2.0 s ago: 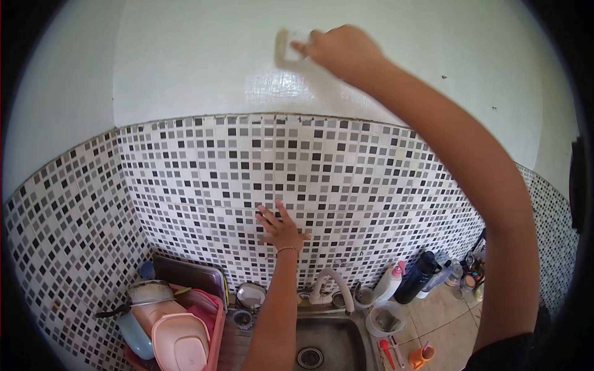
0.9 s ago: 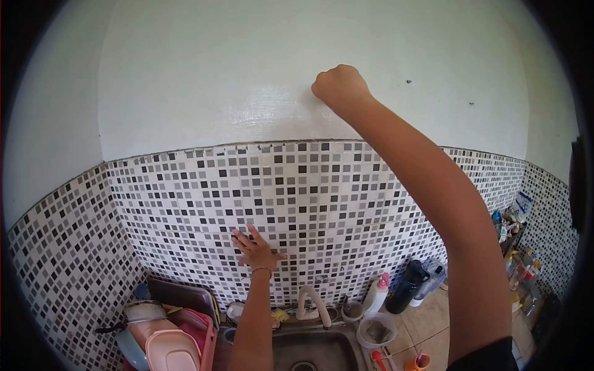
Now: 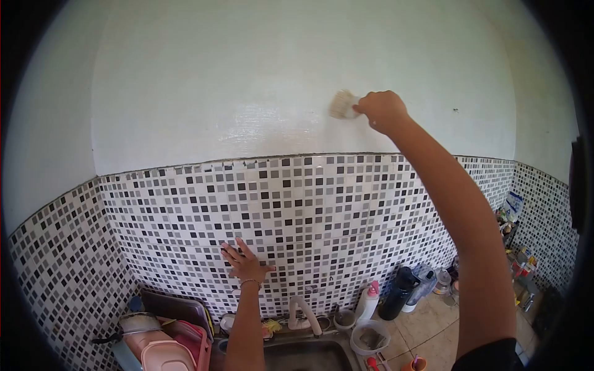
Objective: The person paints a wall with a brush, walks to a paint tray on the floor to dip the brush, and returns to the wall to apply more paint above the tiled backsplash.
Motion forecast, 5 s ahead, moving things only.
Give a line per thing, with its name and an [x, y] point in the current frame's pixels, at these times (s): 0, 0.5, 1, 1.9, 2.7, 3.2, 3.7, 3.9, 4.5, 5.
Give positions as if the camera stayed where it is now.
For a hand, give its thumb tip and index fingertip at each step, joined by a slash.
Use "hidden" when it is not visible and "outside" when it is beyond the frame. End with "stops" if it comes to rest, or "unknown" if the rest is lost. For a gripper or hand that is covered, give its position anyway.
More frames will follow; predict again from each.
paintbrush with red-tipped handle: [351, 106] [304, 71] [332, 130] [370, 144] hidden hidden hidden hidden hidden hidden
left hand: [276, 268]/[234, 239] [275, 268]/[234, 240] [275, 269]/[234, 240] [274, 268]/[235, 239] [355, 338]/[344, 310] [493, 356]/[491, 346] unknown
right hand: [375, 114]/[367, 112] [328, 81]/[317, 77] [346, 123]/[343, 118] [387, 144]/[378, 139] unknown

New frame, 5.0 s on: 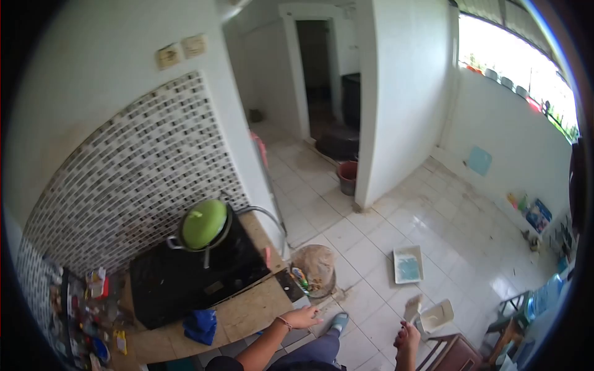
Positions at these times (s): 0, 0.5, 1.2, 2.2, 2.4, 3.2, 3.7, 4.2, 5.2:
paintbrush with red-tipped handle: [410, 313] [430, 267] [434, 240] [415, 258] [412, 259] [401, 265] [424, 268] [406, 278] [419, 265]
left hand: [322, 320]/[315, 310] [383, 244]/[378, 239] [395, 249]/[388, 246] [394, 246]/[391, 245] [394, 248]/[390, 247] stops
right hand: [408, 324]/[401, 324] [431, 273]/[425, 277] [435, 245]/[435, 242] [415, 259]/[414, 262] [409, 272]/[409, 275] [401, 266]/[400, 266] [423, 268]/[423, 270] [408, 278]/[408, 282] [421, 265]/[419, 268]

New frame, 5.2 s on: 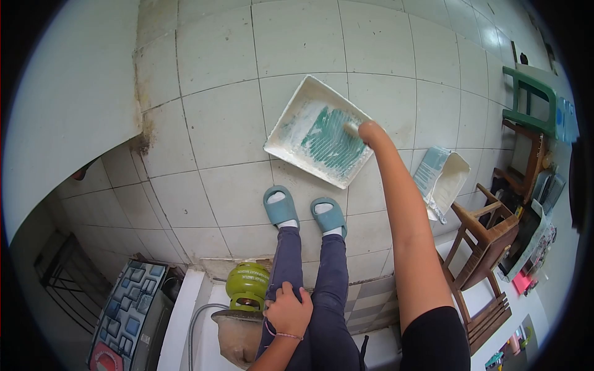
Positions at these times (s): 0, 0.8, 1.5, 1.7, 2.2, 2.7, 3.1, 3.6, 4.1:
paintbrush with red-tipped handle: [354, 130] [328, 162] [305, 172] [317, 156] [332, 139] [337, 115] [299, 154] [356, 128] [319, 171]
left hand: [301, 291]/[289, 291] [306, 317]/[297, 303] [303, 302]/[297, 293] [303, 301]/[297, 293] [298, 299]/[293, 294] [296, 299]/[292, 297] [299, 300]/[295, 297] [306, 300]/[301, 297] [307, 303]/[302, 301]
right hand: [360, 132]/[359, 136] [336, 166]/[337, 166] [306, 184]/[310, 180] [326, 162]/[326, 162] [333, 155]/[331, 156] [333, 132]/[341, 127] [300, 170]/[303, 167] [357, 143]/[358, 145] [324, 187]/[323, 187]

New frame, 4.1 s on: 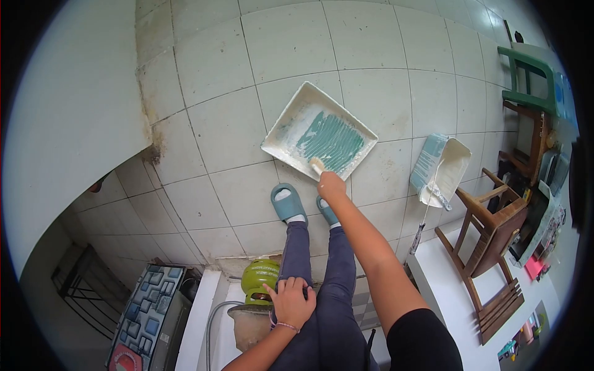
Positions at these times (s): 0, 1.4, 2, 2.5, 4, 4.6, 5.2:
paintbrush with red-tipped handle: [318, 167] [319, 183] [327, 195] [311, 163] [335, 138] [357, 174] [320, 116]
left hand: [309, 290]/[305, 288] [312, 289]/[310, 289] [308, 288]/[306, 288] [307, 287]/[305, 288] [312, 282]/[310, 282] [322, 283]/[319, 284] [312, 289]/[311, 289]
right hand: [324, 181]/[323, 181] [322, 191]/[324, 194] [328, 205]/[326, 213] [319, 178]/[319, 186] [340, 149]/[347, 153] [358, 180]/[363, 179] [325, 134]/[325, 130]

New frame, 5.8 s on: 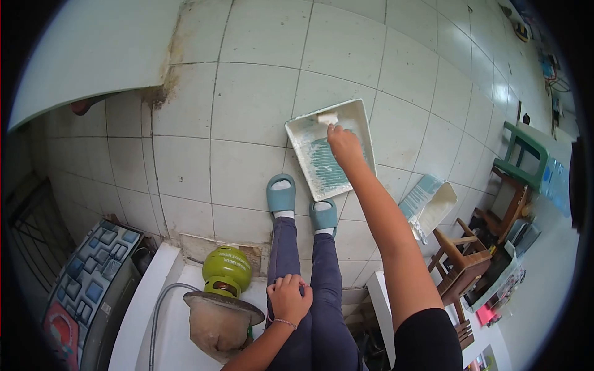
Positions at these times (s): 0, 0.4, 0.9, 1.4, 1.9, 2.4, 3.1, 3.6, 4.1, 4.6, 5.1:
paintbrush with red-tipped handle: [329, 122] [320, 141] [336, 231] outside hidden outside outside outside outside outside outside
left hand: [306, 286]/[303, 286] [304, 286]/[299, 285] [287, 295]/[287, 295] outside outside outside outside outside outside outside outside
right hand: [334, 140]/[335, 133] [325, 158]/[329, 154] [357, 221]/[359, 224] outside/[410, 367] unknown

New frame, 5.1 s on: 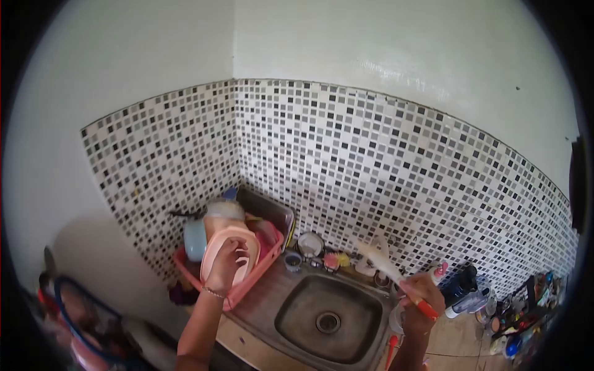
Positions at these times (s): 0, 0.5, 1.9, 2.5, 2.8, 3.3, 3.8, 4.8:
paintbrush with red-tipped handle: [390, 270] [334, 84] [313, 59] [299, 50] [299, 65] [294, 50] [288, 65] [295, 43]
left hand: [235, 242]/[242, 243] [292, 152]/[272, 136] [317, 145]/[286, 119] [318, 145]/[287, 119] [317, 145]/[287, 119] [316, 146]/[287, 120] stops
right hand: [398, 297]/[400, 288] [347, 87]/[343, 85] [315, 51]/[314, 49] [305, 44]/[300, 41] [301, 56]/[301, 53] [294, 50]/[292, 46] [291, 55]/[289, 53] [293, 30]/[297, 26]

